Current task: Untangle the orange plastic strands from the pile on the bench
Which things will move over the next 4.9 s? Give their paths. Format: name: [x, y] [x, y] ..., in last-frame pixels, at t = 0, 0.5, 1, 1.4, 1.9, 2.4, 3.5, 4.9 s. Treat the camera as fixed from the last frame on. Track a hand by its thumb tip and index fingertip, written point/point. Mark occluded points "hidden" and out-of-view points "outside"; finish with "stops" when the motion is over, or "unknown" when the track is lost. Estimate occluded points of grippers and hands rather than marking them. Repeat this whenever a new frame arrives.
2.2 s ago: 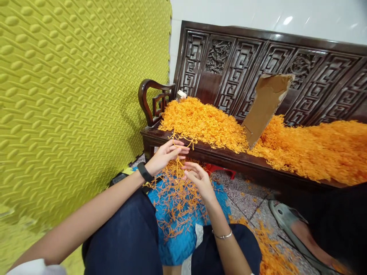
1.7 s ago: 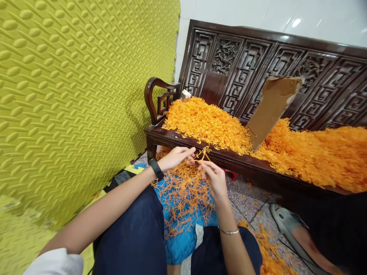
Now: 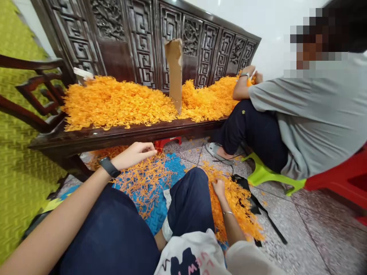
tangled bunch of orange plastic strands: [220, 196] [254, 143] [261, 58] [268, 55] [274, 38] hidden [72, 183] [100, 168]
left hand: [158, 151]/[154, 156] [148, 161]/[141, 166] [143, 154]/[139, 154] [220, 134]/[204, 103] [227, 126]/[230, 134] [255, 161]/[253, 148] [56, 154]/[64, 155] [108, 150]/[116, 155]
right hand: [214, 174]/[215, 173] [268, 138]/[266, 138] outside unknown

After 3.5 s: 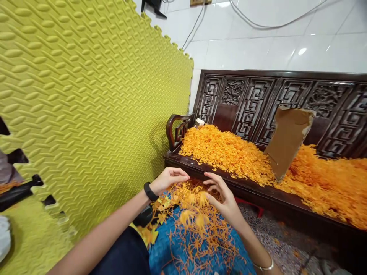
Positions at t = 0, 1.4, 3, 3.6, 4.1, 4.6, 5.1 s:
tangled bunch of orange plastic strands: [186, 203] [192, 196] [198, 205] [216, 216] [221, 242] [205, 229] [206, 216]
left hand: [189, 179]/[189, 180] [204, 185]/[205, 192] [212, 194]/[205, 202] [225, 193]/[221, 200] [238, 227]/[229, 240] [212, 205]/[206, 216] [215, 196]/[214, 204]
right hand: [208, 194]/[206, 177] [203, 178]/[205, 180] [237, 142]/[243, 135] [232, 204]/[227, 197] [240, 222]/[238, 226] [234, 234]/[237, 240] [212, 233]/[209, 232]

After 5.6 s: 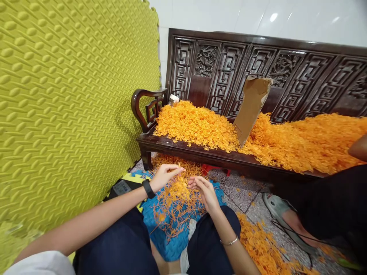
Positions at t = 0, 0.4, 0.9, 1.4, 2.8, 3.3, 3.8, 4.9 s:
tangled bunch of orange plastic strands: [177, 189] [175, 195] [177, 220] [176, 220] [146, 185] [141, 189] hidden hidden
left hand: [184, 169]/[186, 172] [190, 183]/[189, 179] [184, 222]/[184, 224] [182, 226]/[176, 226] [156, 182]/[156, 182] [151, 185]/[151, 184] unknown
right hand: [197, 178]/[190, 179] [186, 183]/[186, 184] [189, 211]/[190, 215] [201, 205]/[207, 206] [177, 238]/[178, 236] [161, 219]/[162, 217] [167, 228]/[166, 231] [156, 222]/[157, 222]

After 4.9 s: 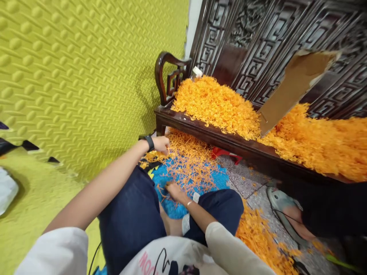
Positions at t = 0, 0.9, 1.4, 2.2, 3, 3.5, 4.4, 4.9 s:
tangled bunch of orange plastic strands: hidden [183, 152] [191, 162] [180, 154] [187, 160] [181, 154] [188, 157] [191, 148]
right hand: [164, 187]/[165, 187] [192, 160]/[191, 157] [201, 158]/[201, 155] [211, 145]/[211, 133] [196, 151]/[194, 151] [210, 174]/[207, 175] [196, 151]/[197, 143] [201, 147]/[203, 139]

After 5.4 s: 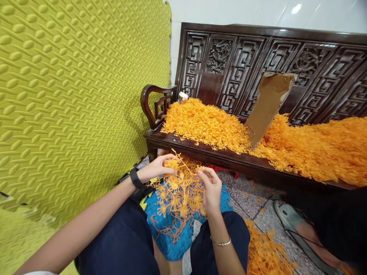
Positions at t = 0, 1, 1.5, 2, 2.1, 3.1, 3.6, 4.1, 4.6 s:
tangled bunch of orange plastic strands: [179, 186] [192, 195] [192, 201] [171, 206] [169, 181] [171, 168] [168, 183] [183, 204] [167, 203]
small orange plastic sprig: hidden [217, 169] [221, 174] [239, 203] [244, 210] hidden hidden hidden hidden
small orange plastic sprig: hidden hidden hidden hidden hidden hidden hidden [219, 183] [227, 209]
left hand: [179, 173]/[180, 163] [201, 185]/[199, 189] [204, 192]/[206, 195] [182, 196]/[181, 199] [177, 173]/[175, 176] [179, 160]/[177, 163] [179, 178]/[178, 179] [190, 199]/[190, 203] [175, 197]/[175, 198]
right hand: [199, 173]/[200, 171] [220, 169]/[218, 170] [222, 172]/[224, 173] unknown

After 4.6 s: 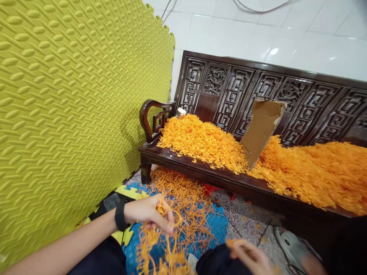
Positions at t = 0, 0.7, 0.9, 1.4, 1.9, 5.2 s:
tangled bunch of orange plastic strands: [163, 241] [169, 197] [168, 191] [151, 179] [132, 180] [191, 180]
left hand: [173, 232]/[173, 233] [179, 186]/[175, 190] [176, 182]/[172, 185] [160, 174]/[159, 176] [137, 173]/[139, 174] [199, 169]/[197, 168]
right hand: [239, 248]/[238, 251] [189, 159]/[188, 160] [187, 179]/[187, 180] [161, 203]/[161, 203] [147, 209]/[149, 204] unknown

